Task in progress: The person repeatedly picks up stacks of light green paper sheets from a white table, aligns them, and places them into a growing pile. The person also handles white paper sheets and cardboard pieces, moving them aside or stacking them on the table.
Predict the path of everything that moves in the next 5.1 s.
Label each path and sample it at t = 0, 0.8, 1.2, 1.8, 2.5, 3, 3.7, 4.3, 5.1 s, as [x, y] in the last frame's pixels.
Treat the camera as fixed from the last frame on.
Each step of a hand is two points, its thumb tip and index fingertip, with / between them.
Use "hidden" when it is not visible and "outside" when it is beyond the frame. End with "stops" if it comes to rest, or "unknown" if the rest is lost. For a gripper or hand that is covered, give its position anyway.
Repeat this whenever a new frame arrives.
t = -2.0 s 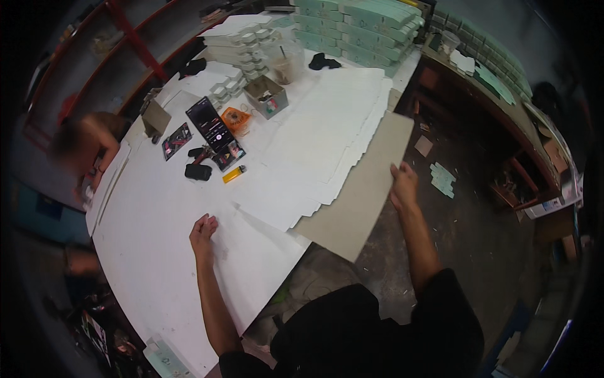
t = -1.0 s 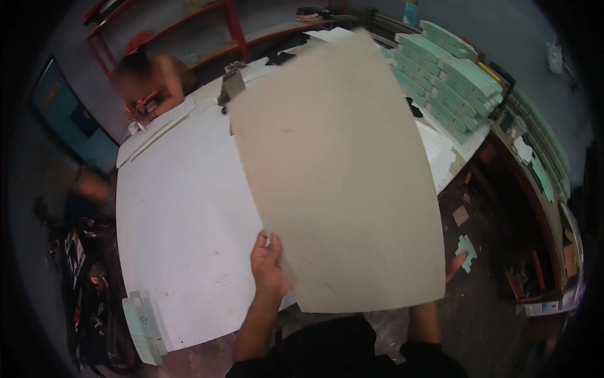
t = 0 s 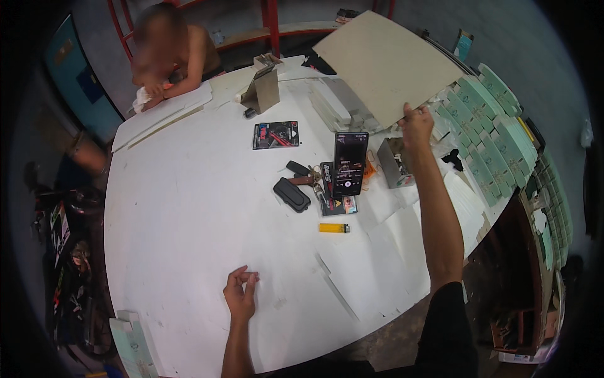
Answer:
large brown cardboard sheet: [387, 68] [364, 80] [364, 80] [364, 80] [364, 80] [364, 80] hidden hidden hidden
green and white carton blank: [363, 274] [363, 274] [363, 274] [363, 274] [322, 294] [300, 298] [266, 327] [270, 331] [263, 340]
green and white carton blank: hidden hidden hidden hidden hidden hidden [352, 283] [328, 297] [292, 313]
left hand: [253, 277]/[246, 269] [259, 271]/[255, 265] [259, 264]/[256, 258] [256, 266]/[252, 260] [261, 304]/[259, 297] [267, 335]/[274, 317] [282, 352]/[277, 315] [290, 340]/[293, 315] [270, 335]/[270, 313]
right hand: [405, 104]/[408, 101] outside unknown

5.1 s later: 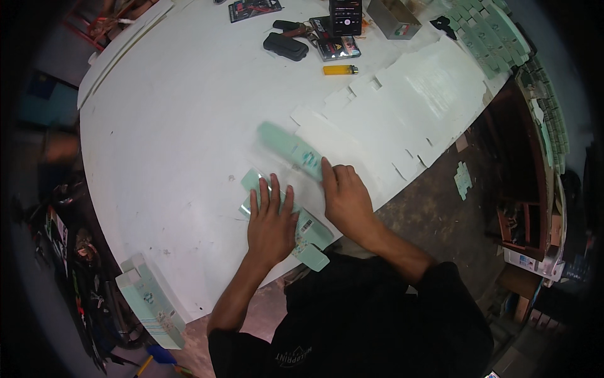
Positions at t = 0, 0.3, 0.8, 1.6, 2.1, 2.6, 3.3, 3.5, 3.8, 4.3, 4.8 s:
green and white carton blank: [316, 170] [295, 211] hidden hidden hidden hidden hidden hidden hidden hidden hidden
green and white carton blank: hidden hidden [303, 197] [288, 217] hidden hidden hidden hidden hidden hidden hidden
green and white carton blank: hidden hidden [371, 124] [311, 203] [309, 203] hidden hidden hidden hidden hidden hidden
green and white carton blank: hidden hidden hidden [379, 122] [357, 151] [313, 204] hidden hidden hidden hidden hidden
green and white carton blank: hidden hidden hidden hidden hidden [342, 161] [299, 209] [295, 211] [297, 210] hidden hidden
green and white carton blank: hidden hidden hidden hidden hidden hidden [314, 168] [314, 161] [320, 161] [301, 203] [303, 200]
green and white carton blank: hidden hidden hidden hidden hidden hidden [390, 110] [390, 110] [390, 110] [390, 110] [369, 142]
left hand: [293, 217]/[287, 185] [305, 240]/[314, 196] [302, 223]/[314, 194] [309, 223]/[330, 197] [324, 224]/[327, 195] [322, 213]/[323, 180] [324, 227]/[315, 192] [320, 222]/[311, 187] [312, 215]/[307, 182] [297, 224]/[311, 188] [317, 242]/[316, 188]
right hand: [323, 186]/[322, 164] [336, 186]/[333, 163] [318, 201]/[322, 184] [329, 196]/[327, 170] [342, 177]/[347, 150] [339, 182]/[341, 158] [334, 180]/[334, 157] [331, 177]/[336, 151] [326, 179]/[334, 154] [323, 184]/[330, 181] [393, 145]/[400, 133]

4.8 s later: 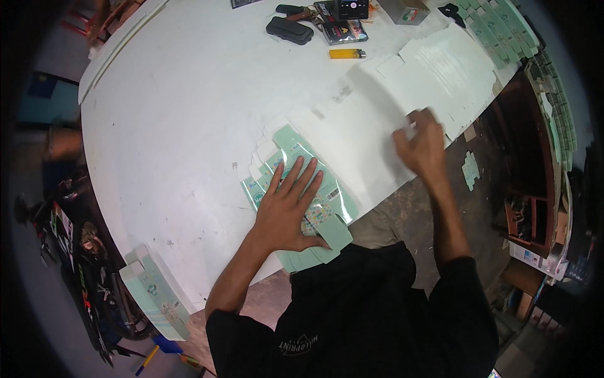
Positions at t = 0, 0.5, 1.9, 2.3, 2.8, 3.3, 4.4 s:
green and white carton blank: [310, 187] [305, 199] hidden hidden hidden hidden hidden
green and white carton blank: [377, 128] [333, 157] hidden hidden hidden hidden hidden
green and white carton blank: hidden hidden [351, 148] [343, 153] [325, 192] [324, 190] hidden
green and white carton blank: hidden hidden hidden hidden [375, 151] [372, 157] [307, 202]
left hand: [324, 231]/[322, 175] [323, 214]/[319, 185] [337, 211]/[333, 170] [327, 204]/[326, 170] [317, 208]/[341, 175] [336, 230]/[336, 176] [326, 214]/[327, 180]
right hand: [402, 132]/[409, 120] [341, 167]/[346, 144] [375, 144]/[374, 138] [362, 165]/[364, 150] [334, 174]/[333, 180] [401, 175]/[410, 153] [345, 177]/[354, 150]

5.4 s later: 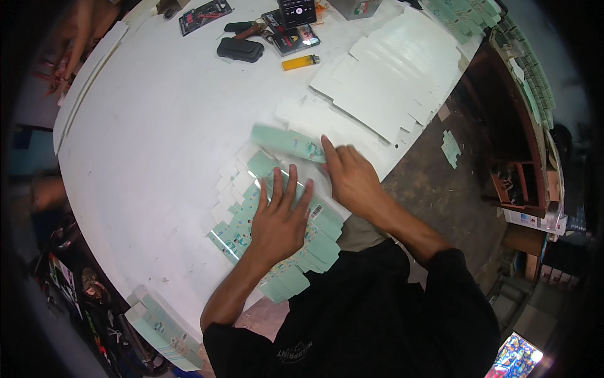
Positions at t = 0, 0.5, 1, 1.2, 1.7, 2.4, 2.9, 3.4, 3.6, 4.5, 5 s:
green and white carton blank: [316, 153] [303, 202] hidden hidden hidden hidden hidden hidden hidden hidden hidden
green and white carton blank: [359, 99] [335, 142] [306, 200] [306, 201] hidden hidden hidden hidden hidden hidden hidden
green and white carton blank: hidden hidden [364, 87] [342, 126] [311, 197] hidden hidden hidden hidden hidden hidden
green and white carton blank: hidden hidden hidden hidden [355, 107] [317, 194] hidden hidden hidden hidden hidden
green and white carton blank: hidden hidden hidden hidden hidden [365, 100] [317, 148] [316, 197] [317, 197] hidden hidden
green and white carton blank: hidden hidden hidden hidden hidden hidden hidden [357, 160] [355, 132] [314, 190] [313, 194]
green and white carton blank: hidden hidden hidden hidden hidden hidden hidden hidden hidden [381, 74] [337, 134]
left hand: [302, 214]/[309, 183] [323, 225]/[330, 193] [321, 239]/[331, 198] [328, 225]/[333, 195] [321, 233]/[333, 193] [326, 231]/[327, 186] [317, 212]/[329, 178] [313, 229]/[334, 181] [317, 230]/[330, 180] [339, 235]/[346, 186] [330, 201]/[328, 169]
right hand: [324, 172]/[322, 145] [353, 153]/[347, 128] [352, 141]/[350, 119] [365, 141]/[360, 115] [344, 161]/[346, 140] [350, 148]/[356, 125] [339, 169]/[333, 150] [380, 170]/[386, 144] [392, 122]/[399, 93] [387, 110]/[382, 87] [347, 139]/[359, 104]

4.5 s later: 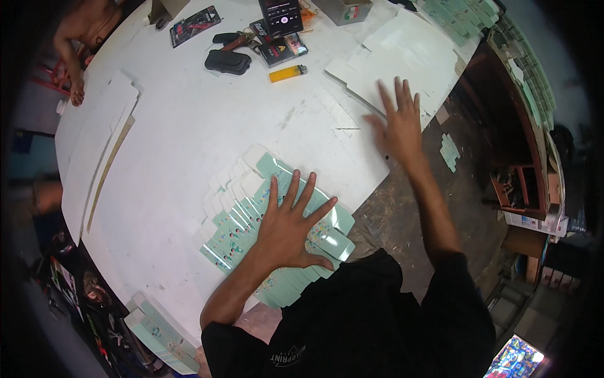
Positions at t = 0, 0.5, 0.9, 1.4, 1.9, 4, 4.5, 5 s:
green and white carton blank: [373, 83] [327, 146] [312, 161] [308, 208] [303, 215] hidden hidden hidden
green and white carton blank: hidden hidden [338, 126] [338, 126] [314, 161] hidden hidden hidden
green and white carton blank: hidden hidden hidden hidden hidden [348, 129] [338, 132] [319, 202]
left hand: [329, 247]/[336, 199] [319, 214]/[317, 183] [319, 215]/[316, 183] [319, 234]/[322, 188] [314, 218]/[316, 192] [335, 230]/[336, 200] [325, 209]/[326, 177] [329, 238]/[339, 192]
right hand: [379, 121]/[373, 97] [338, 150]/[350, 115] [318, 177]/[325, 147] [334, 183]/[334, 167] [334, 170]/[325, 150] [363, 138]/[364, 118] [330, 147]/[346, 114] [363, 132]/[363, 122]

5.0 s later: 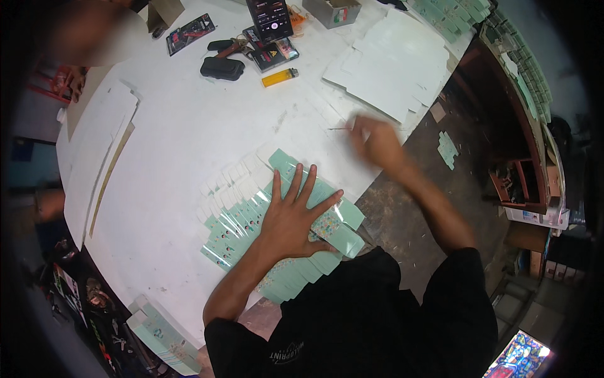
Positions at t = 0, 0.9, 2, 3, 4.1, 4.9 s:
green and white carton blank: [370, 83] [359, 102] [310, 197] hidden hidden hidden
green and white carton blank: hidden hidden [340, 120] [318, 194] hidden hidden
green and white carton blank: hidden hidden hidden [368, 86] [343, 137] [322, 192]
left hand: [324, 236]/[333, 190] [336, 236]/[336, 188] [327, 210]/[330, 182] [316, 218]/[333, 178] [333, 214]/[335, 181] [339, 228]/[347, 186]
right hand: [354, 132]/[354, 122] [369, 141]/[368, 114] [350, 133]/[346, 114] [334, 175]/[327, 169] [359, 137]/[355, 114] [385, 101]/[384, 80]

